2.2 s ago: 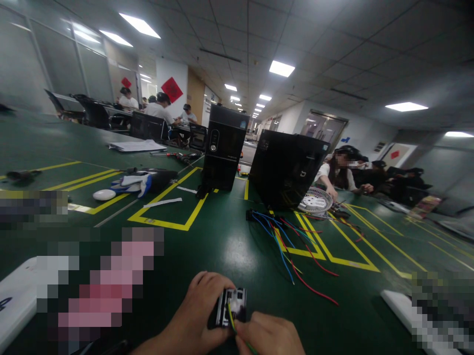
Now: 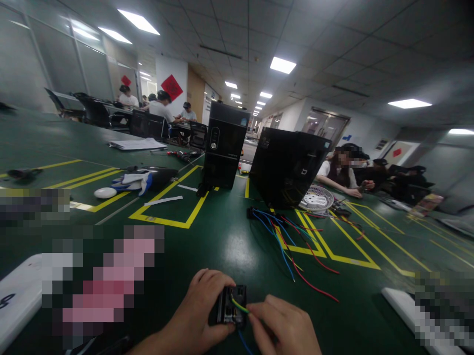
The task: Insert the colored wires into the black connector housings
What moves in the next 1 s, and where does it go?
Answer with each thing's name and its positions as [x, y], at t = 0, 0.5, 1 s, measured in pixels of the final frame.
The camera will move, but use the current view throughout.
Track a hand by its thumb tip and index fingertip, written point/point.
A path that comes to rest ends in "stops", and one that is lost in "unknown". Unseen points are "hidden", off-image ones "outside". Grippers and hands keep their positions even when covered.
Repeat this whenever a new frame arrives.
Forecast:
right hand: [259, 313]/[246, 315] [249, 319]/[239, 323] [254, 317]/[242, 319]

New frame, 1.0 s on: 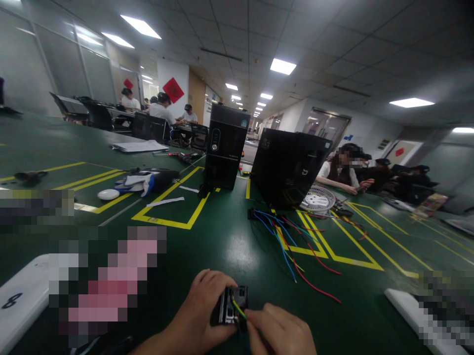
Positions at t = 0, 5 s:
right hand: [255, 318]/[243, 319] [258, 344]/[247, 338]

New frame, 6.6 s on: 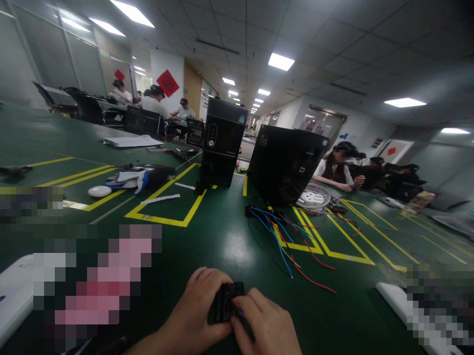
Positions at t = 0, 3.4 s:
black connector housing with yellow-green and blue wires: [228, 302] [360, 291]
black connector housing with blue wires: [248, 211] [239, 233]
left hand: [223, 321]/[234, 293] [218, 291]/[225, 257]
right hand: [241, 320]/[230, 307] [304, 312]/[283, 286]

